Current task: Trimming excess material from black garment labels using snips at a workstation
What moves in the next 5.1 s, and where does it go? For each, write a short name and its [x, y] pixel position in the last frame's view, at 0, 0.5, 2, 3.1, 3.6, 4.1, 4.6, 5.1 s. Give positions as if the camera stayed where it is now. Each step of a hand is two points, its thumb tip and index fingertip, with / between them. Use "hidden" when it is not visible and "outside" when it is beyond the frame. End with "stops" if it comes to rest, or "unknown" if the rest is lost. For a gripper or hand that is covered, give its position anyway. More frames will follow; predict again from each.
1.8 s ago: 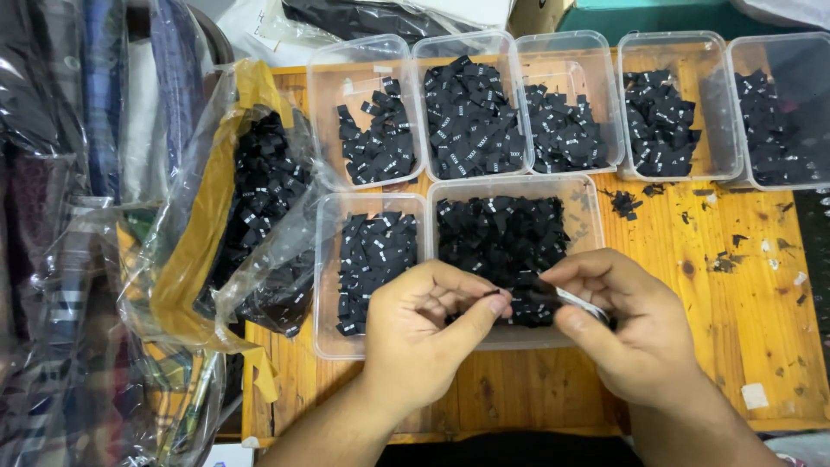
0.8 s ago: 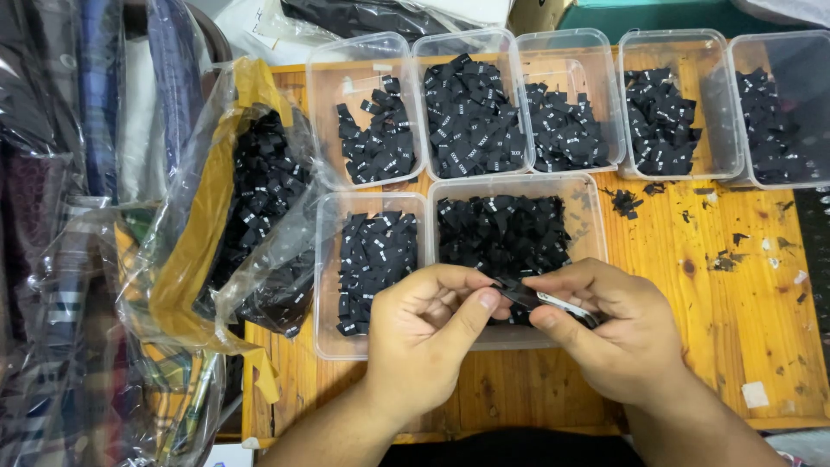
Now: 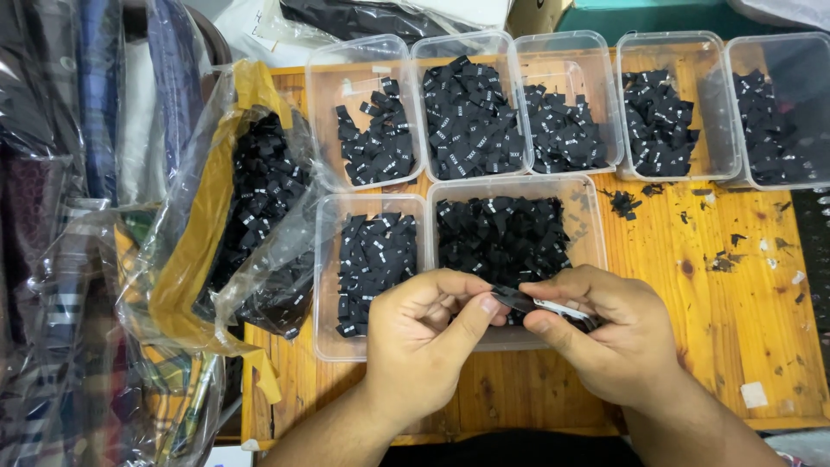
metal thread snips: [545, 306] [545, 310] [566, 289] [606, 278] [703, 177] [708, 181] [479, 294] [484, 290]
small black garment label: [499, 293] [502, 298] [498, 294] [544, 281] hidden hidden hidden hidden
left hand: [492, 303]/[491, 296] [494, 305]/[492, 304] [489, 300]/[486, 296] [490, 301]/[499, 254] [374, 338]/[379, 324] [389, 287]/[397, 274] [339, 296]/[347, 272] [357, 291]/[364, 270]
right hand: [530, 320]/[530, 293] [532, 327]/[531, 297] [556, 300]/[557, 274] [559, 295]/[562, 285] [668, 169]/[675, 185] [668, 188]/[653, 178] [465, 310]/[491, 303] [471, 304]/[497, 303]

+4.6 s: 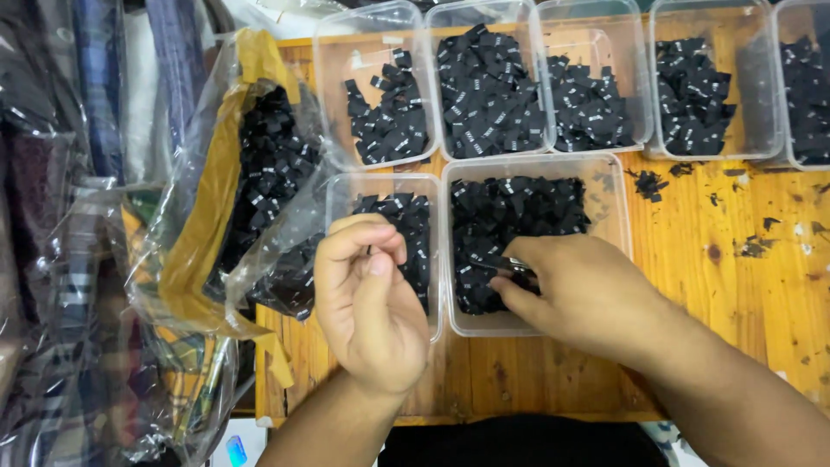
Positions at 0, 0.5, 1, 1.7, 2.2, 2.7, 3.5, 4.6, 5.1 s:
metal thread snips: [511, 269] [517, 264] [506, 277] [582, 259] [605, 245] [598, 244] [535, 268] [544, 279] [545, 280]
small black garment label: hidden hidden hidden [513, 246] [530, 263] [521, 259] [499, 255] [508, 266] [510, 268]
left hand: [377, 262]/[386, 236] [397, 257]/[403, 235] [393, 258]/[401, 236] [515, 274]/[510, 240] [516, 279]/[509, 247] [514, 270]/[512, 260] [487, 263]/[494, 251] [500, 275]/[504, 265] [503, 277]/[503, 270]
right hand: [497, 284]/[523, 278] [502, 279]/[530, 278] [495, 289]/[504, 281] [540, 257]/[524, 243] [552, 264]/[543, 251] [538, 260]/[533, 254] [541, 287]/[519, 283] [536, 294]/[526, 293] [538, 296]/[531, 293]

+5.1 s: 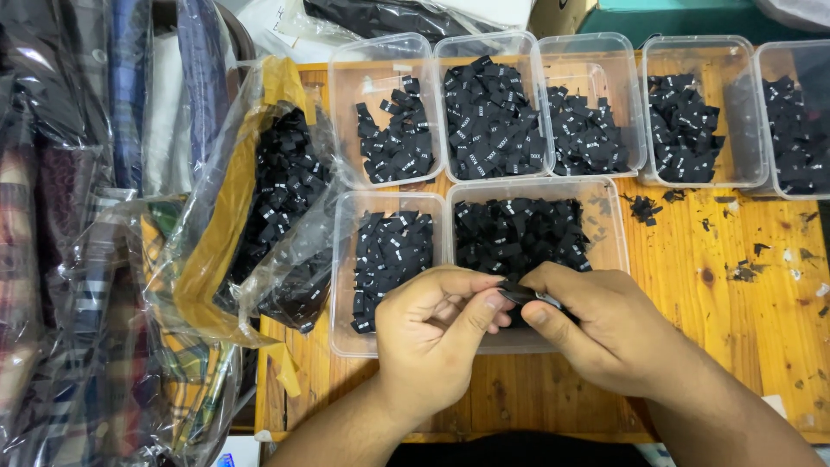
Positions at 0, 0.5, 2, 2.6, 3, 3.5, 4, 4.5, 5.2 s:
metal thread snips: [538, 297] [540, 298] [577, 276] [589, 258] [585, 250] [526, 289] [503, 318] [506, 312] [571, 259]
small black garment label: [504, 285] [506, 288] [524, 293] [530, 277] hidden hidden hidden hidden hidden
left hand: [497, 294]/[498, 287] [499, 296]/[499, 289] [515, 303]/[505, 239] [531, 307]/[523, 266] [469, 271]/[480, 263] [397, 281]/[416, 256] [388, 288]/[415, 263] [405, 284]/[431, 263] [490, 274]/[491, 254]
right hand: [532, 312]/[525, 309] [532, 310]/[529, 311] [532, 294]/[539, 295] [546, 277]/[557, 280] [561, 276]/[577, 269] [507, 310]/[534, 290] [531, 329]/[486, 313] [537, 321]/[473, 305] [534, 275]/[533, 263]

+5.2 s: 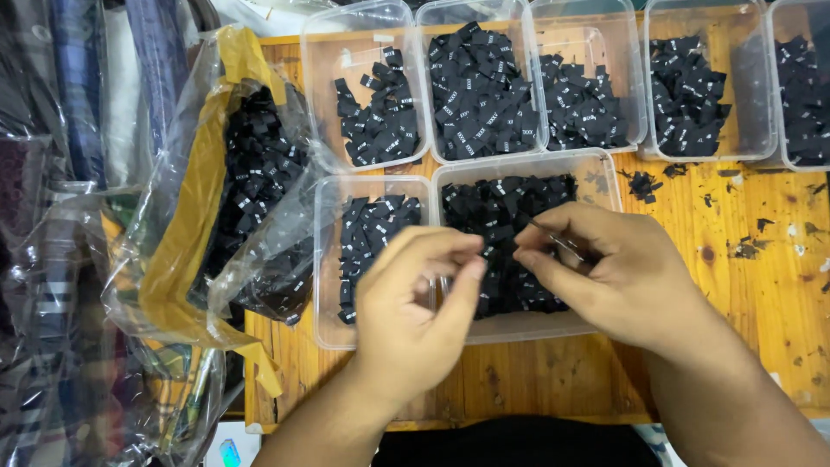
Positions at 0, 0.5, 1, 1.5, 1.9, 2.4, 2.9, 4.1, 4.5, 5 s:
metal thread snips: [564, 244] [498, 291] [534, 277] [564, 290] [555, 269] [550, 266] [556, 269] [557, 265] [562, 266] [564, 262]
small black garment label: hidden hidden hidden [494, 269] [473, 252] [493, 270] [496, 287] [513, 286] [507, 284] [503, 282]
left hand: [475, 265]/[475, 243] [390, 260]/[393, 242] [426, 255]/[420, 240] [485, 272]/[486, 269] [469, 265]/[465, 252] [484, 281]/[472, 253] [487, 285]/[495, 269] [507, 301]/[503, 268] [496, 288]/[491, 280] [486, 283]/[496, 274]
right hand: [525, 262]/[524, 248] [504, 303]/[465, 270] [511, 291]/[486, 273] [532, 309]/[503, 291] [515, 282]/[512, 276] [507, 284]/[517, 285] [512, 291]/[520, 295] [518, 283]/[523, 266] [518, 288]/[519, 276] [520, 279]/[521, 282]

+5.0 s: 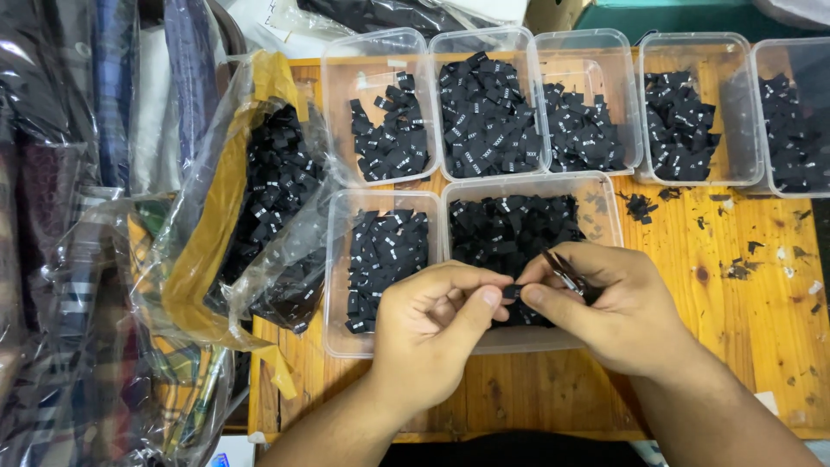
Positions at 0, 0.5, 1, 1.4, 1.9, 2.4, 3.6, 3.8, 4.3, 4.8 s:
metal thread snips: [568, 275] [567, 279] [568, 276] [588, 275] [587, 274] [584, 299] [583, 276] [581, 280] [589, 279] [547, 285]
small black garment label: [511, 292] [513, 292] [513, 291] [522, 298] [514, 290] [517, 312] [515, 298] [518, 302] [517, 297] [489, 282]
left hand: [496, 292]/[505, 283] [505, 295]/[501, 291] [504, 294]/[501, 297] [517, 311]/[508, 294] [498, 300]/[491, 296] [505, 313]/[505, 309] [510, 312]/[491, 283] [509, 311]/[491, 284] [517, 309]/[512, 287] [478, 289]/[481, 283]
right hand: [526, 290]/[527, 293] [524, 294]/[520, 296] [519, 296]/[532, 300] [532, 295]/[538, 296] [527, 299]/[532, 279] [523, 306]/[524, 304] [526, 304]/[532, 296] [529, 307]/[528, 293] [527, 302]/[530, 296] [572, 276]/[515, 295]

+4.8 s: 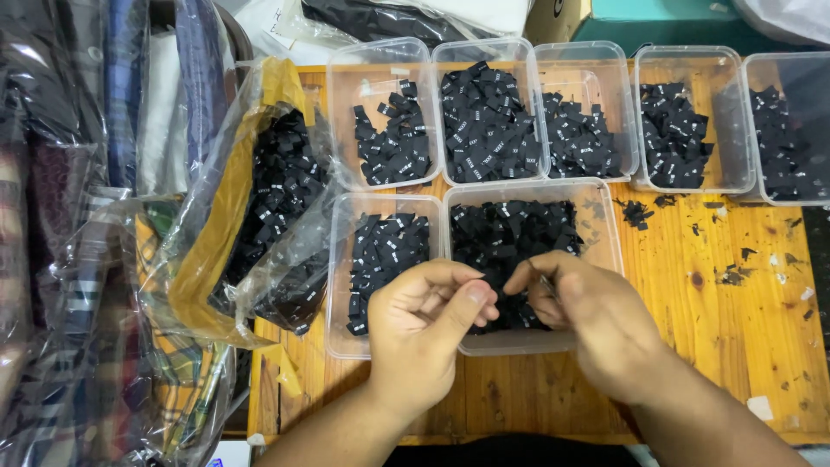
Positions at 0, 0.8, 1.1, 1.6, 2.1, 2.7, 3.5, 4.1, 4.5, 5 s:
metal thread snips: [546, 285] [516, 315] [516, 314] [513, 315] [512, 314] [513, 314] [514, 316] [579, 303] [588, 292] [579, 272]
small black garment label: [490, 282] [496, 304] [497, 306] [495, 307] [495, 308] [497, 309] [497, 311] [506, 298] [513, 296] [515, 291]
left hand: [479, 289]/[482, 283] [489, 313]/[491, 309] [491, 313]/[492, 309] [489, 310]/[492, 311] [488, 312]/[488, 308] [490, 314]/[490, 310] [492, 314]/[492, 314] [498, 308]/[498, 301] [514, 310]/[513, 291] [510, 304]/[507, 281]
right hand: [570, 276]/[515, 296] [518, 339]/[507, 321] [517, 336]/[506, 327] [516, 338]/[502, 328] [510, 336]/[502, 327] [514, 335]/[507, 329] [512, 336]/[508, 329] [539, 314]/[533, 298] [530, 303]/[531, 296] [529, 295]/[531, 297]

